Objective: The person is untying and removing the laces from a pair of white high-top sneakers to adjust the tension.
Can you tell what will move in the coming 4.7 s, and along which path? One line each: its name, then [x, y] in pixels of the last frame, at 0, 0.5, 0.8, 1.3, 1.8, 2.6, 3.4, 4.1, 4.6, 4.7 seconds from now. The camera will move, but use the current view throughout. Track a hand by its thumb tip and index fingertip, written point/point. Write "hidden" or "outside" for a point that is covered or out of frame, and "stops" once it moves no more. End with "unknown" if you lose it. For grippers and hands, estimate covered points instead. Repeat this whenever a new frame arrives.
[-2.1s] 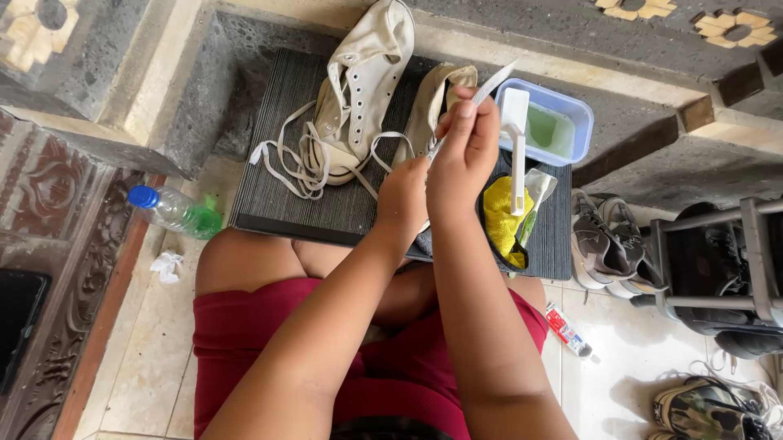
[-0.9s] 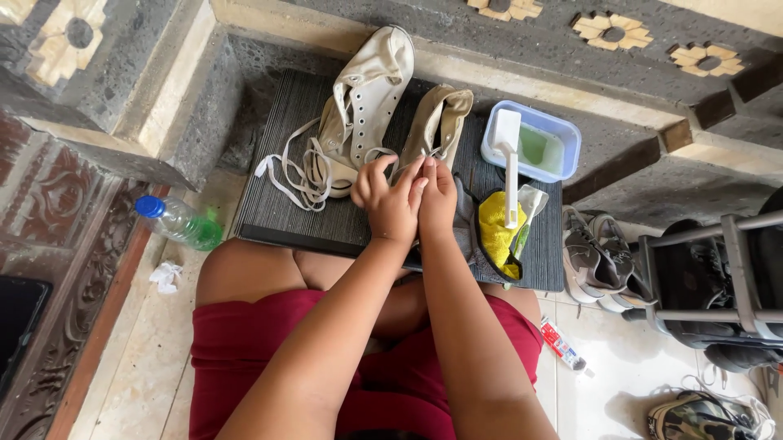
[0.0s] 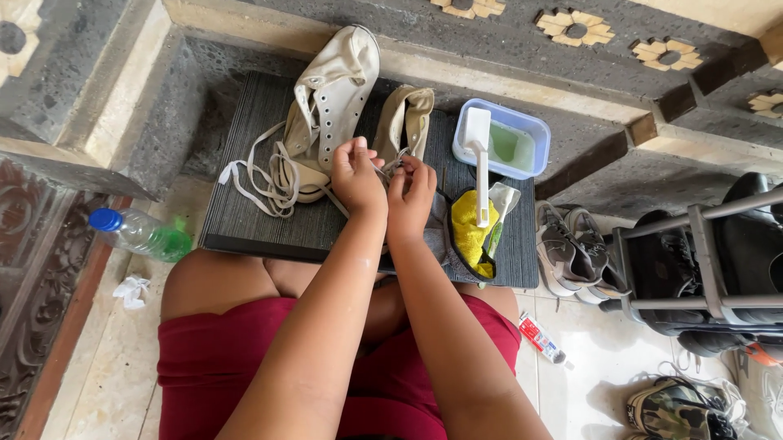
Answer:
white shoelace: [394, 163] [386, 148] [400, 154] stops
left hand: [359, 142]/[360, 144] [379, 149]/[374, 129] [395, 148]/[395, 144] [394, 147]/[396, 145] [398, 150]/[396, 146] [397, 149]/[397, 147] [390, 148]/[386, 128] [394, 147]/[390, 136] [394, 150]/[397, 141] [395, 149]/[399, 141]
right hand: [405, 171]/[406, 162] [402, 151]/[413, 148] [420, 154]/[424, 154] [413, 153]/[417, 149] [411, 153]/[415, 149] [409, 154]/[412, 151] [403, 153]/[410, 150] [403, 156]/[409, 143] [408, 153]/[411, 146] [408, 156]/[410, 151]

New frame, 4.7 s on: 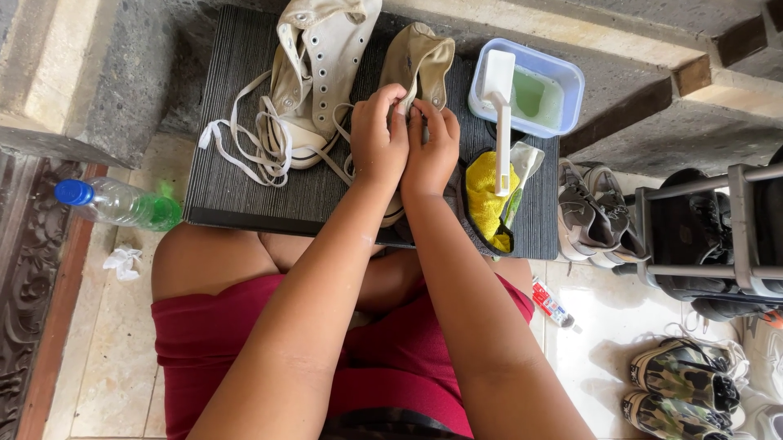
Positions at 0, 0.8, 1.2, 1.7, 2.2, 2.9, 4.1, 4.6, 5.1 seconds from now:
off-white high-top sneaker with smiley patch: [415, 83] [415, 92] [413, 94] [413, 100] [411, 127] stops
white shoelace: [409, 116] [413, 113] [417, 117] [420, 127] [408, 136] [401, 132] [401, 138] [408, 134] [415, 124]
left hand: [400, 106]/[405, 96] [399, 108]/[395, 98] [399, 107]/[395, 95] [404, 105]/[400, 97] [367, 104]/[376, 95] [365, 142]/[372, 122] [346, 146]/[349, 149] [355, 145]/[354, 149] [406, 139]/[391, 133]
right hand: [416, 113]/[418, 107] [426, 119]/[429, 117] [434, 123]/[430, 120] [447, 138]/[441, 139] [451, 138]/[442, 154] [429, 140]/[450, 134] [447, 155]/[451, 152] [451, 139]/[450, 149] [442, 140]/[439, 139]

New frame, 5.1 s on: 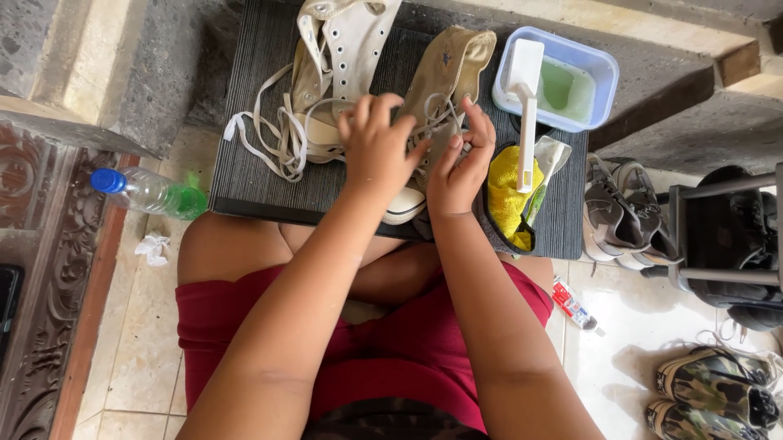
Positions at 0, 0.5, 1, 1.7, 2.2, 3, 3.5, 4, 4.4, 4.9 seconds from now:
off-white high-top sneaker with smiley patch: [434, 110] [442, 111] [447, 113] [452, 116] [445, 118] [447, 102] stops
white shoelace: [434, 119] [436, 112] [436, 115] [449, 126] [456, 119] [456, 128] [469, 136] [465, 130] [461, 132] [467, 128]
left hand: [425, 134]/[410, 128] [405, 107]/[408, 116] [401, 106]/[400, 94] [430, 103]/[415, 99] [408, 108]/[404, 92] [428, 116]/[423, 81] [448, 127]/[451, 135] [456, 124]/[463, 129] [428, 128]/[451, 130] [440, 135]/[453, 128]
right hand: [462, 135]/[458, 134] [472, 135]/[468, 138] [483, 134]/[475, 129] [489, 135]/[476, 127] [478, 139]/[494, 126] [467, 158]/[471, 136] [439, 168]/[439, 144] [447, 163]/[450, 143] [468, 157]/[470, 136] [469, 132]/[472, 121]

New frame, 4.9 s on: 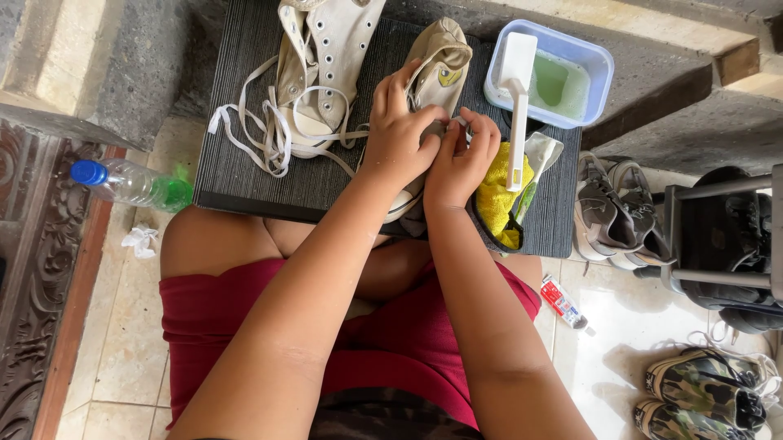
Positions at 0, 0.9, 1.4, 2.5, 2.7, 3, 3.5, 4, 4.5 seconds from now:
off-white high-top sneaker with smiley patch: [433, 90] [426, 105] [425, 106] [431, 93] stops
white shoelace: [455, 121] [436, 110] [421, 117] [436, 136] [442, 112] [441, 115] [450, 124] [443, 129] [437, 121]
left hand: [428, 128]/[441, 121] [417, 99]/[406, 102] [392, 100]/[400, 102] [446, 121]/[432, 125] [432, 112]/[440, 108] [430, 121]/[436, 125] [446, 127]/[455, 106] [441, 114]/[432, 117] [435, 109]/[420, 119]
right hand: [458, 126]/[460, 114] [466, 135]/[460, 106] [460, 131]/[433, 126] [470, 143]/[442, 154] [479, 135]/[450, 137] [456, 124]/[447, 117] [456, 125]/[443, 124] [453, 130]/[442, 121] [444, 122]/[441, 126]

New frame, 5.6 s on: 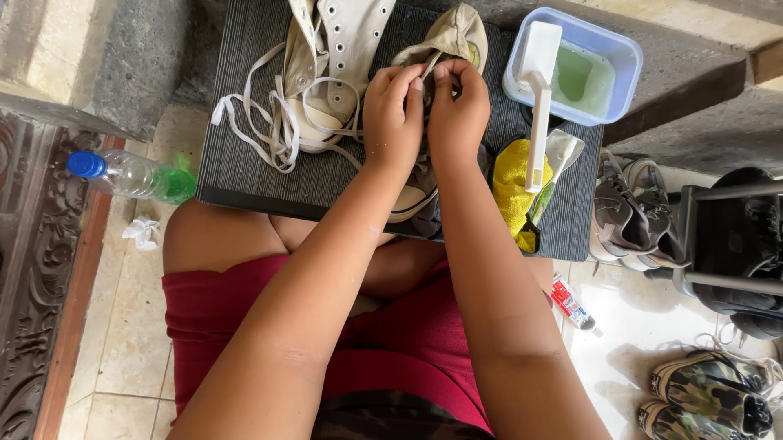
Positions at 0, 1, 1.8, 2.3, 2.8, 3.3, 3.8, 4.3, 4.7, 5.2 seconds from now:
white shoelace: [428, 68] [423, 76] [417, 88] [432, 99] [439, 84] [443, 94] [434, 94] stops
left hand: [417, 81]/[421, 66] [418, 82]/[419, 83] [400, 101]/[407, 95] [412, 124]/[418, 126] [418, 99]/[409, 103] [416, 116]/[431, 112] [411, 104]/[406, 103] [416, 98]/[411, 118] [428, 97]/[408, 128] [404, 97]/[398, 126]
right hand: [443, 70]/[438, 77] [432, 85]/[429, 73] [428, 96]/[437, 73] [456, 88]/[459, 73] [457, 107]/[461, 74] [462, 107]/[463, 75] [463, 106]/[463, 74] [443, 104]/[445, 77] [453, 91]/[451, 80] [466, 90]/[461, 80]

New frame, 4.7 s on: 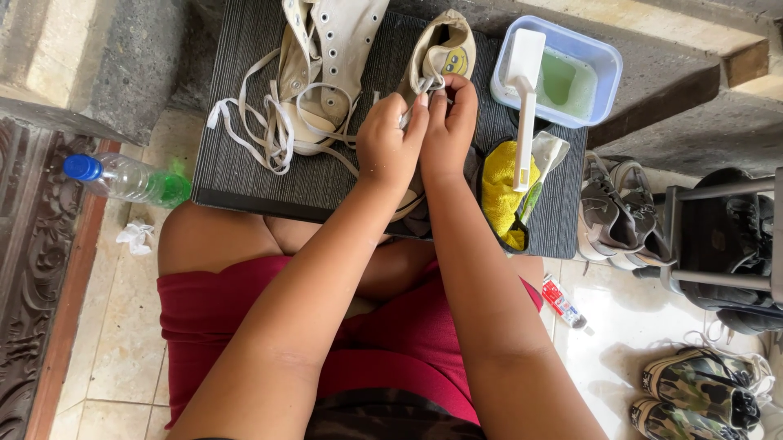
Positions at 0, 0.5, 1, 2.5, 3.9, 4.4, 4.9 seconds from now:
white shoelace: [425, 88] [426, 93] [438, 98] [414, 85] [407, 96] [429, 92] [386, 148]
left hand: [419, 99]/[400, 128] [395, 98]/[390, 127] [414, 107]/[402, 131] [396, 101]/[391, 61] [431, 106]/[421, 128] [449, 110]/[425, 89] [461, 130]/[431, 151]
right hand: [443, 93]/[441, 82] [455, 93]/[451, 83] [459, 97]/[456, 85] [427, 93]/[474, 68] [427, 90]/[414, 81] [366, 115]/[369, 110] [396, 175]/[379, 179]

